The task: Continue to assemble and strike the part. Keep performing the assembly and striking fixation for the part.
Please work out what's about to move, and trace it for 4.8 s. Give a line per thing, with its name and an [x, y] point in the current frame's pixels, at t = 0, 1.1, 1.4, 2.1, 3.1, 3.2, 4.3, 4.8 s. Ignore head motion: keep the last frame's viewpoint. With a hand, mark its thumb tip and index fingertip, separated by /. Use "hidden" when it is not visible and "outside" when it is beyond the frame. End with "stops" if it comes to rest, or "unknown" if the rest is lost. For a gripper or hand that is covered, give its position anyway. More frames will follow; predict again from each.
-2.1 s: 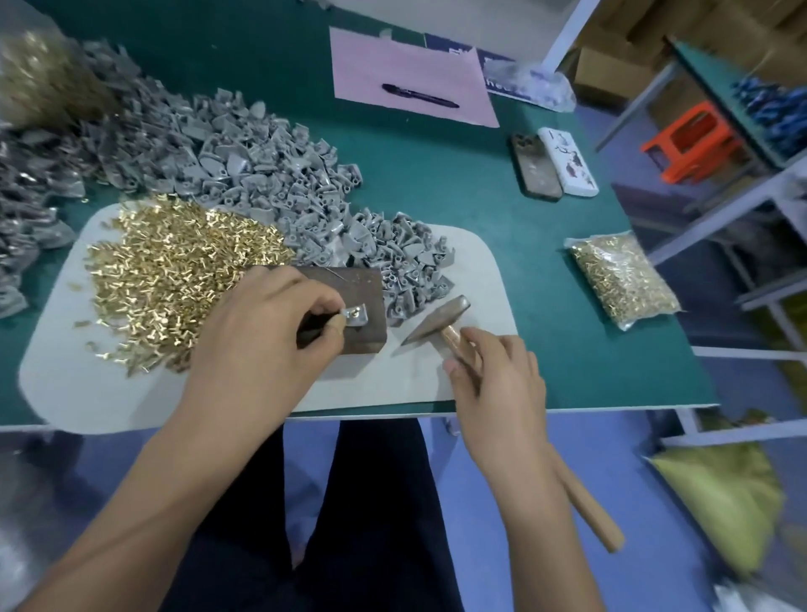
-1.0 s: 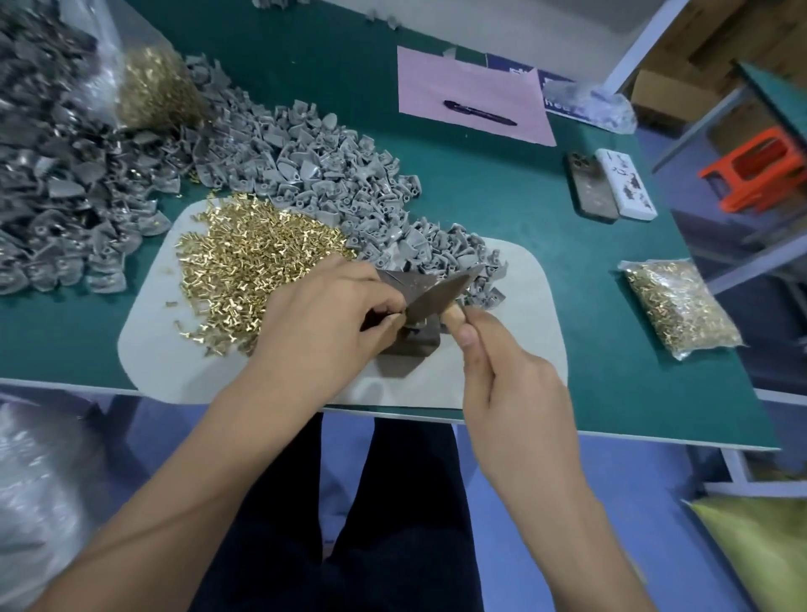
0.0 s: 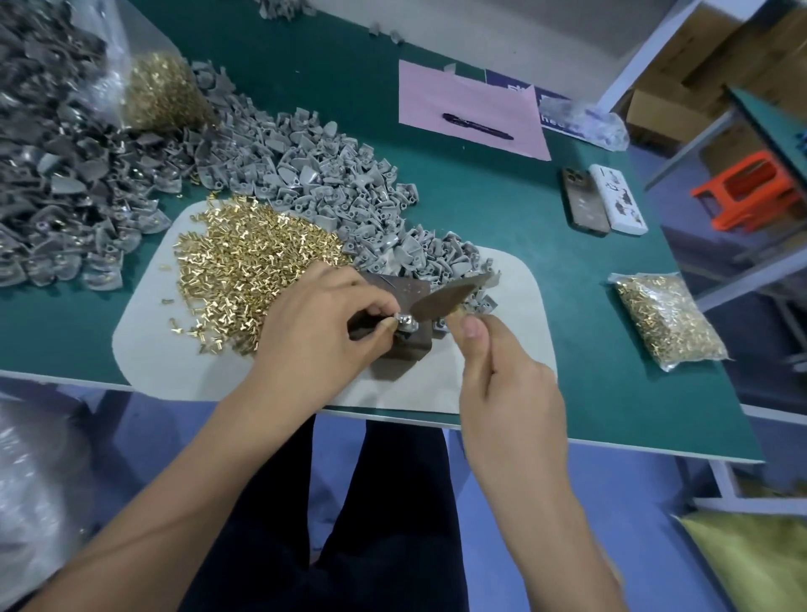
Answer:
wooden-handled hammer: [456, 313] [482, 304] [499, 319] [555, 454] stops
small gray plastic part: [406, 323] [406, 323] [406, 324] [381, 319] [99, 288] [96, 282] hidden hidden
left hand: [395, 322]/[397, 315] [393, 319]/[396, 313] [391, 319]/[396, 314] [361, 322]/[361, 317] [85, 300]/[77, 297] [84, 292]/[73, 287] [445, 336]/[439, 313] [449, 312]/[442, 295]
right hand: [484, 321]/[454, 326] [504, 320]/[474, 311] [516, 334]/[497, 318] [399, 327]/[398, 304] [143, 284]/[152, 291] [143, 280]/[154, 291] [496, 325]/[494, 337] [498, 323]/[492, 334]

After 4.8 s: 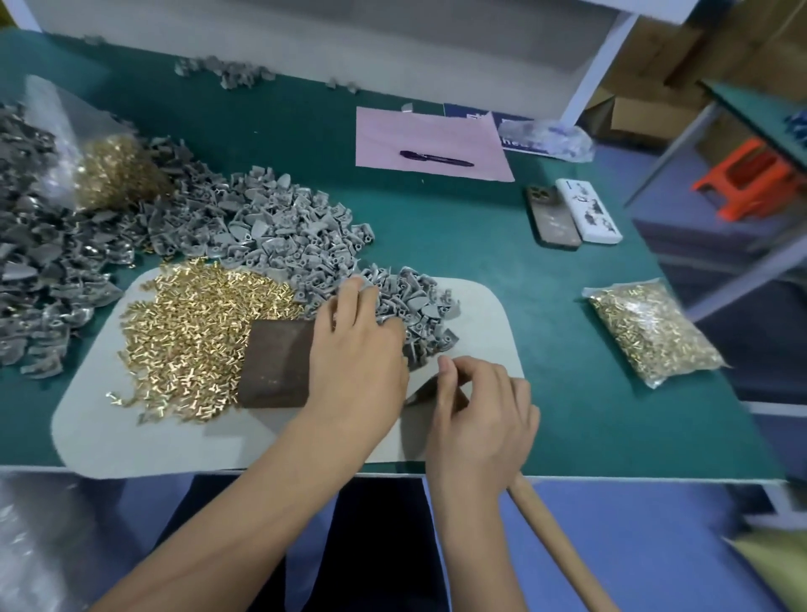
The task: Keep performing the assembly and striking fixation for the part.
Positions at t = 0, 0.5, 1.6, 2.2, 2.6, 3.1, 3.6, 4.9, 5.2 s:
wooden-handled hammer: [527, 498] [527, 498] [527, 498] [527, 498] [527, 498] [527, 498] [527, 498] [364, 339] [342, 352]
left hand: [402, 352]/[397, 334] [381, 337]/[365, 332] [308, 376]/[310, 364] [307, 374]/[309, 364] [306, 375]/[308, 363] [307, 373]/[311, 363] [311, 370]/[311, 364] [304, 366]/[310, 363] [308, 367]/[312, 357]
right hand: [451, 359]/[450, 370] [450, 361]/[452, 368] [454, 363]/[453, 363] [322, 368]/[320, 374] [328, 365]/[331, 385] [324, 367]/[324, 384] [390, 350]/[391, 329] [387, 348]/[374, 349] [360, 366]/[368, 327]

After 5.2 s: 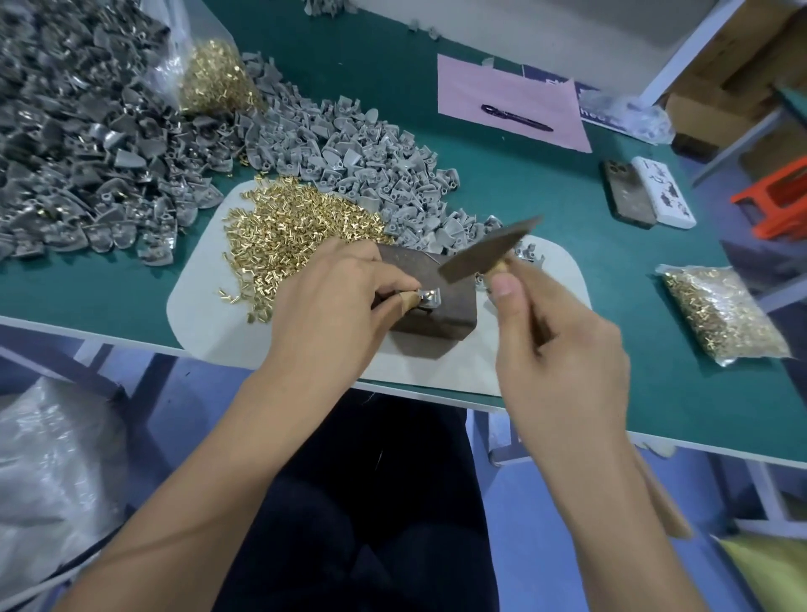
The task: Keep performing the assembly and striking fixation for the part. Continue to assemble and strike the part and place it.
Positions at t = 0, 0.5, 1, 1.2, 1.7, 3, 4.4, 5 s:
wooden-handled hammer: [496, 262] [472, 281] [473, 260] [457, 273] [512, 247] [466, 276] [545, 342] [545, 342]
small gray plastic part: [429, 299] [421, 298] [427, 294] [422, 298] [425, 293] [420, 293] [181, 263] [167, 243]
left hand: [418, 288]/[421, 280] [417, 290]/[419, 282] [412, 288]/[418, 282] [410, 289]/[418, 280] [412, 285]/[417, 281] [413, 290]/[416, 282] [169, 274]/[164, 266] [154, 256]/[149, 248]
right hand: [511, 278]/[512, 246] [488, 291]/[473, 280] [489, 267]/[475, 257] [473, 278]/[460, 264] [519, 265]/[510, 244] [481, 286]/[471, 271] [208, 234]/[200, 228] [169, 214]/[176, 218]

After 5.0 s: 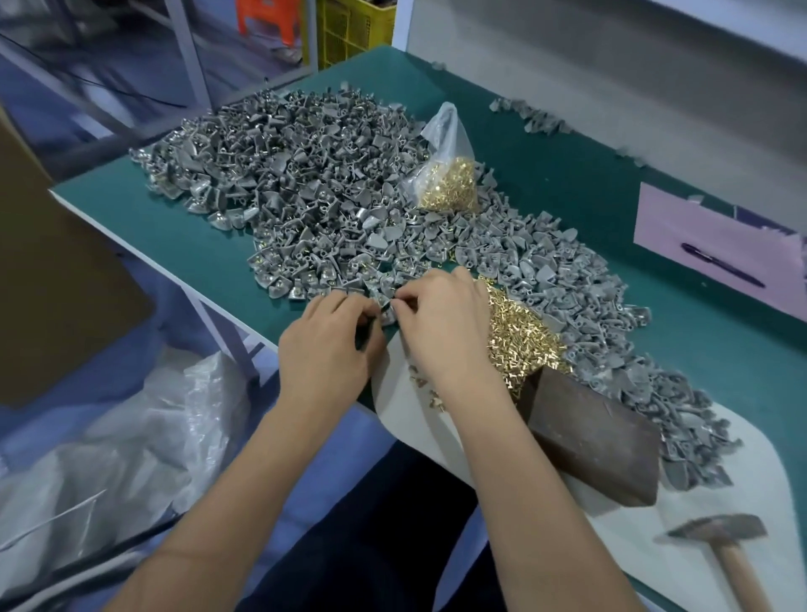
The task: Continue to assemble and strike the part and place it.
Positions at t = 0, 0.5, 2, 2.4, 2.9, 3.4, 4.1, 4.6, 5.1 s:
small gray plastic part: hidden hidden [709, 480] hidden hidden hidden hidden hidden [617, 446]
left hand: [374, 324]/[373, 315] [365, 317]/[363, 314] [734, 497]/[726, 465] [714, 487]/[703, 462] [700, 490]/[714, 459] [692, 483]/[688, 476] [725, 520]/[711, 498] [632, 428]/[592, 423] [617, 449]/[618, 436]
right hand: [395, 293]/[396, 295] [419, 301]/[398, 300] [786, 561]/[800, 562] [783, 572]/[798, 571] [765, 561]/[776, 559] [756, 558]/[767, 556] [752, 551]/[764, 547] [701, 495]/[705, 487] [631, 460]/[631, 449]

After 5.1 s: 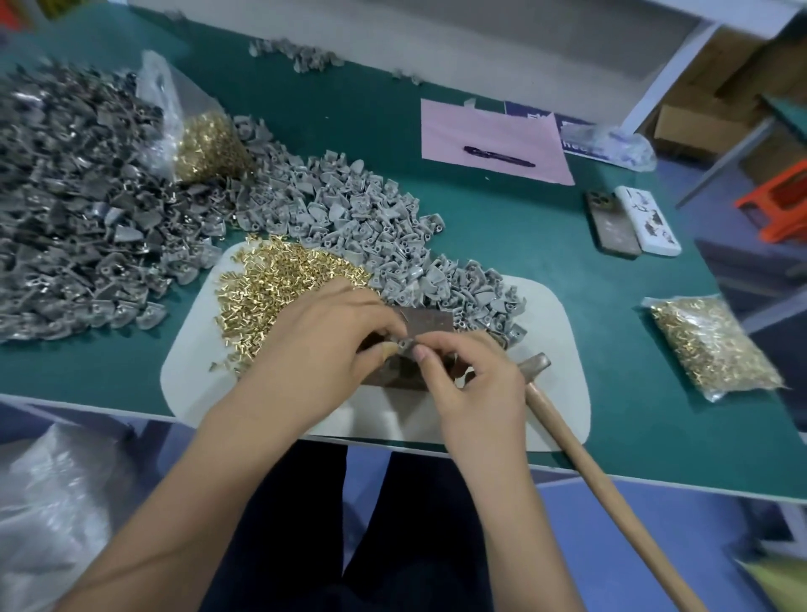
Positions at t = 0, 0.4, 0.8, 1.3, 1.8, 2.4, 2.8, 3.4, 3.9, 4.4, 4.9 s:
wooden-handled hammer: [555, 424] [555, 424] [555, 424] [555, 424] [538, 402] [560, 371] [500, 351] [479, 348] [521, 342] [486, 369] [526, 397]
small gray plastic part: [406, 346] [396, 345] [397, 346] [397, 346] [409, 351] [431, 360] [430, 361] [429, 362] [429, 362] [429, 361] [418, 354]
left hand: [405, 348]/[407, 336] [396, 347]/[394, 338] [398, 345]/[391, 349] [400, 343]/[394, 339] [396, 349]/[400, 342] [417, 358]/[423, 351] [417, 361]/[424, 350] [417, 362]/[423, 352] [417, 362]/[420, 351] [417, 360]/[419, 352] [396, 364]/[402, 358]
right hand: [421, 352]/[414, 343] [406, 344]/[400, 343] [400, 321]/[404, 333] [401, 341]/[395, 335] [537, 423]/[549, 402] [563, 390]/[542, 375] [495, 371]/[493, 342] [483, 376]/[481, 339] [517, 364]/[509, 340] [490, 380]/[490, 347] [527, 427]/[529, 393]

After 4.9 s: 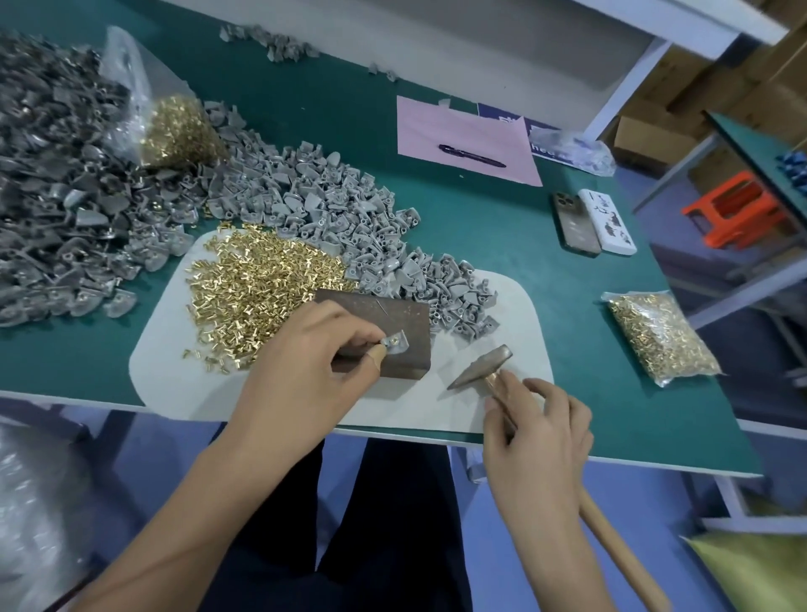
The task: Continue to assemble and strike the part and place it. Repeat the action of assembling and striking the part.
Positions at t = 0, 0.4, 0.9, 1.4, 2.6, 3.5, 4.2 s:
small gray plastic part: [396, 342] [317, 349] [114, 330] [127, 313] hidden hidden hidden
small gray plastic part: hidden hidden hidden hidden hidden [439, 354] [377, 334]
left hand: [375, 351]/[381, 346] [295, 362]/[299, 349] [101, 342]/[101, 342] [128, 322]/[116, 320] [437, 360]/[427, 330] [455, 363]/[446, 334] [387, 343]/[350, 349]
right hand: [498, 412]/[500, 380] [327, 363]/[334, 329] [197, 338]/[194, 328] [168, 332]/[183, 333] [501, 367]/[500, 354] [497, 363]/[496, 350] [434, 334]/[429, 318]

